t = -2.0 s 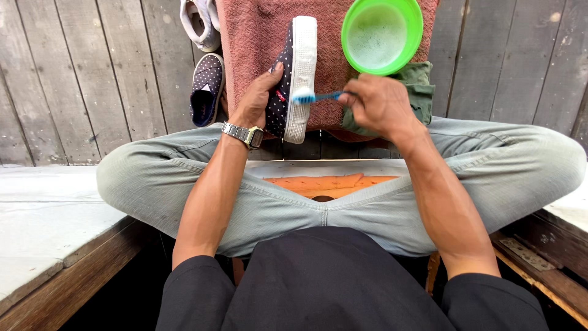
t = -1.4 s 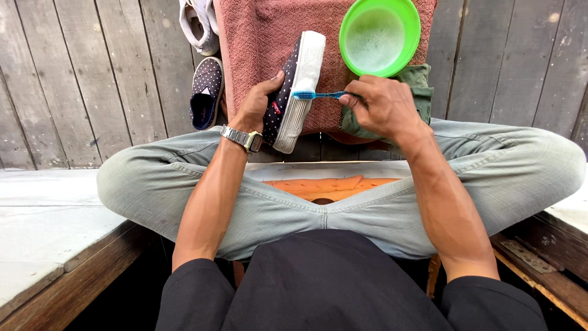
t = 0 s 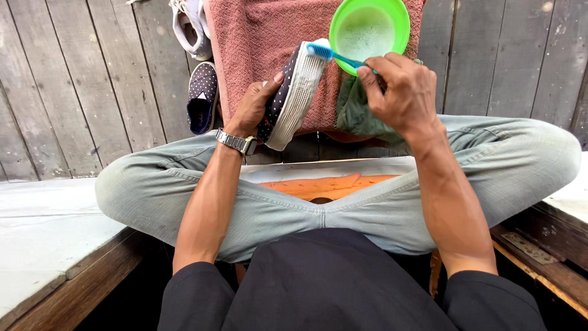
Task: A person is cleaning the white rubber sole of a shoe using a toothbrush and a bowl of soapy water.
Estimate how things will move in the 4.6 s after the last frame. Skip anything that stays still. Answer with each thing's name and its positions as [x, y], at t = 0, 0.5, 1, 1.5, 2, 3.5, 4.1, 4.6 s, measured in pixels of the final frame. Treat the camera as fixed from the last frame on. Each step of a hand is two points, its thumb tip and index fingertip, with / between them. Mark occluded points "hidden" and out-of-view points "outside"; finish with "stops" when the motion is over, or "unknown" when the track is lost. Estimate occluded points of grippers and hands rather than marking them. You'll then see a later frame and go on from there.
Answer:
blue toothbrush: [342, 58] [332, 75] [339, 84] [349, 78] [342, 83] [346, 92] [356, 83] [359, 77]
left hand: [281, 77]/[278, 104] [278, 83]/[274, 105] [270, 78]/[269, 100] [279, 85]/[276, 105] [278, 85]/[278, 105] [282, 95]/[278, 114] stops
right hand: [358, 70]/[366, 67] [355, 86]/[357, 81] [361, 92]/[357, 106] [370, 83]/[368, 86] [364, 87]/[365, 86] [367, 88]/[367, 90] [376, 83]/[372, 86] [381, 80]/[380, 83]

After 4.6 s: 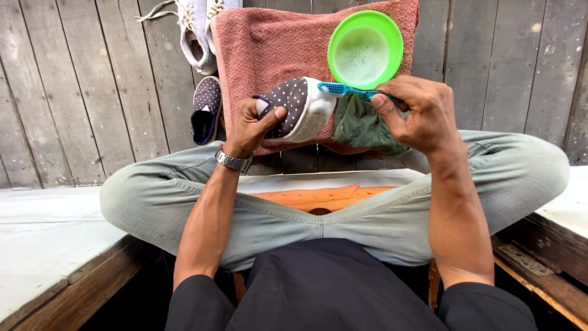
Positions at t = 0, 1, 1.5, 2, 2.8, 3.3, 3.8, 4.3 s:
navy polka-dot slip-on shoe: [296, 109] [289, 101] [284, 97] [292, 98] [290, 108] [290, 104] [287, 107] [290, 110]
blue toothbrush: [355, 91] [340, 77] [323, 112] [336, 92] [348, 66] [324, 93] stops
left hand: [282, 111]/[278, 128] [270, 97]/[270, 119] [264, 90]/[267, 114] [272, 91]/[274, 115] [278, 80]/[285, 103] [277, 82]/[279, 106] [275, 79]/[280, 104] [277, 85]/[281, 105]
right hand: [374, 94]/[374, 96] [357, 95]/[344, 114] [338, 116]/[341, 112] [353, 99]/[359, 96] [362, 82]/[364, 97] [340, 97]/[350, 96] stops

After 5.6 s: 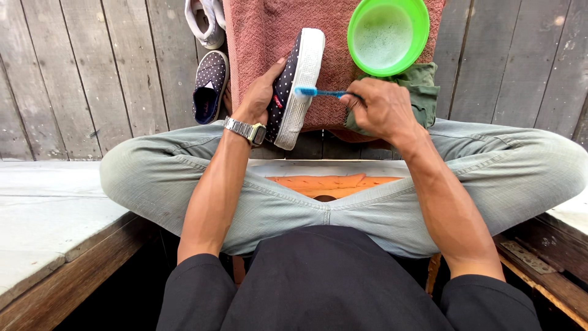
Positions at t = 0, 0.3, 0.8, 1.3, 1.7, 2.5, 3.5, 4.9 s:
navy polka-dot slip-on shoe: [295, 88] [296, 88] [303, 67] stops
blue toothbrush: [327, 93] [332, 84] [342, 66] [331, 82] [333, 90] [341, 77] [335, 90] [322, 110]
left hand: [282, 60]/[292, 82] [294, 81]/[293, 83] [287, 57]/[294, 63] [289, 57]/[298, 62] [289, 57]/[298, 63] [289, 59]/[298, 64] [288, 57]/[297, 66] [288, 59]/[296, 69]
right hand: [343, 97]/[351, 97] [348, 89]/[355, 91] [359, 73]/[365, 77] [348, 83]/[357, 90] [353, 90]/[360, 93] [358, 79]/[369, 87] [353, 92]/[362, 96] [339, 110]/[352, 113]

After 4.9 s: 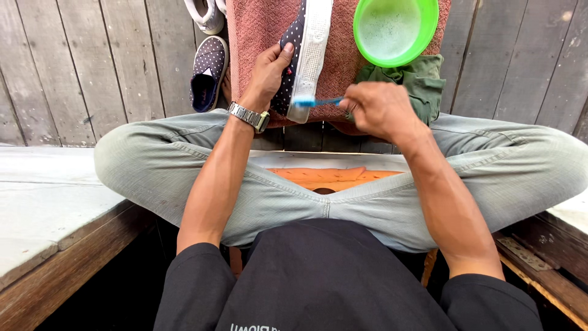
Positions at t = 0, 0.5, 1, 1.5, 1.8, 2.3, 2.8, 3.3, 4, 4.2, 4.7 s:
navy polka-dot slip-on shoe: [303, 59] [304, 61] [308, 61] [306, 57] [305, 57] [304, 50] [306, 48] [306, 49] [305, 47] stops
blue toothbrush: [325, 101] [334, 96] [345, 80] [348, 71] [347, 80] [338, 94] [347, 90] [350, 93] [350, 92] [337, 99] [358, 91]
left hand: [291, 46]/[299, 57] [293, 45]/[298, 59] [299, 76]/[292, 89] [300, 51]/[313, 28] [302, 55]/[306, 30] [299, 45]/[297, 15] [299, 38]/[298, 10] [302, 41]/[300, 13] [296, 38]/[294, 12] [297, 38]/[294, 14] [295, 34]/[290, 15]
right hand: [343, 102]/[356, 105] [348, 96]/[360, 94] [363, 85]/[370, 81] [368, 84]/[366, 86] [371, 86]/[372, 86] [364, 90]/[374, 97] [370, 82]/[385, 93] [377, 79]/[390, 93] [378, 86]/[387, 96] [364, 94]/[375, 103] [385, 83]/[394, 90]

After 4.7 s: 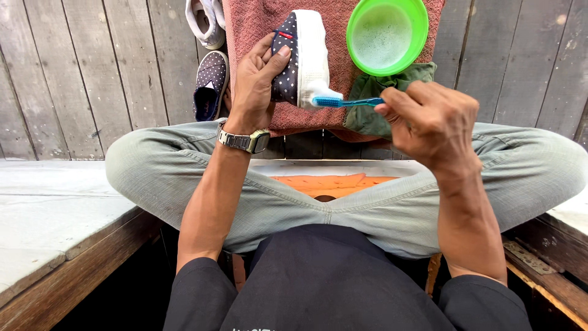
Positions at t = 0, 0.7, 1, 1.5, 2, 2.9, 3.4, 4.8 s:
navy polka-dot slip-on shoe: [300, 59] [299, 54] [299, 54] [298, 66] [297, 73] [301, 83] stops
blue toothbrush: [351, 102] [351, 96] [356, 94] [337, 103] [337, 105] [340, 102] [327, 113] [336, 89]
left hand: [289, 51]/[284, 32] [281, 46]/[274, 32] [283, 46]/[279, 31] [287, 55]/[291, 49] [279, 62]/[287, 60] [284, 74]/[287, 84] [286, 65]/[302, 78] [284, 73]/[303, 82]
right hand: [376, 94]/[386, 101] [375, 91]/[388, 100] [382, 89]/[395, 94] [363, 98]/[370, 104] [362, 101]/[367, 105] [360, 99]/[368, 103] [343, 105]/[352, 108] [355, 87]/[363, 87]

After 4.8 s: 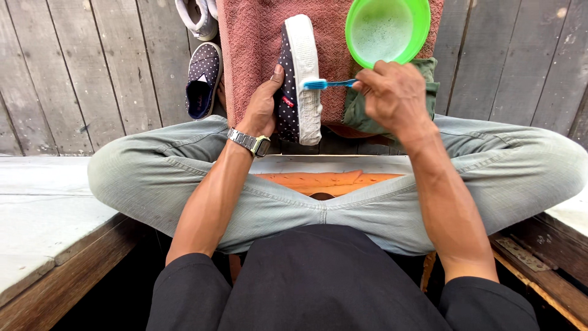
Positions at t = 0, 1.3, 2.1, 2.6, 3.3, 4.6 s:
navy polka-dot slip-on shoe: [299, 80] [296, 86] [299, 91] stops
blue toothbrush: [334, 84] [338, 69] [338, 67] [337, 59] [342, 46] [332, 56]
left hand: [280, 67]/[299, 76] [285, 79]/[286, 85] [290, 85]/[295, 90] [290, 87]/[288, 100] [291, 86]/[295, 91] [292, 81]/[298, 92]
right hand: [354, 82]/[362, 82] [361, 65]/[366, 71] [360, 66]/[368, 74] [359, 61]/[367, 69] [364, 64]/[363, 65] [349, 72]/[354, 73]

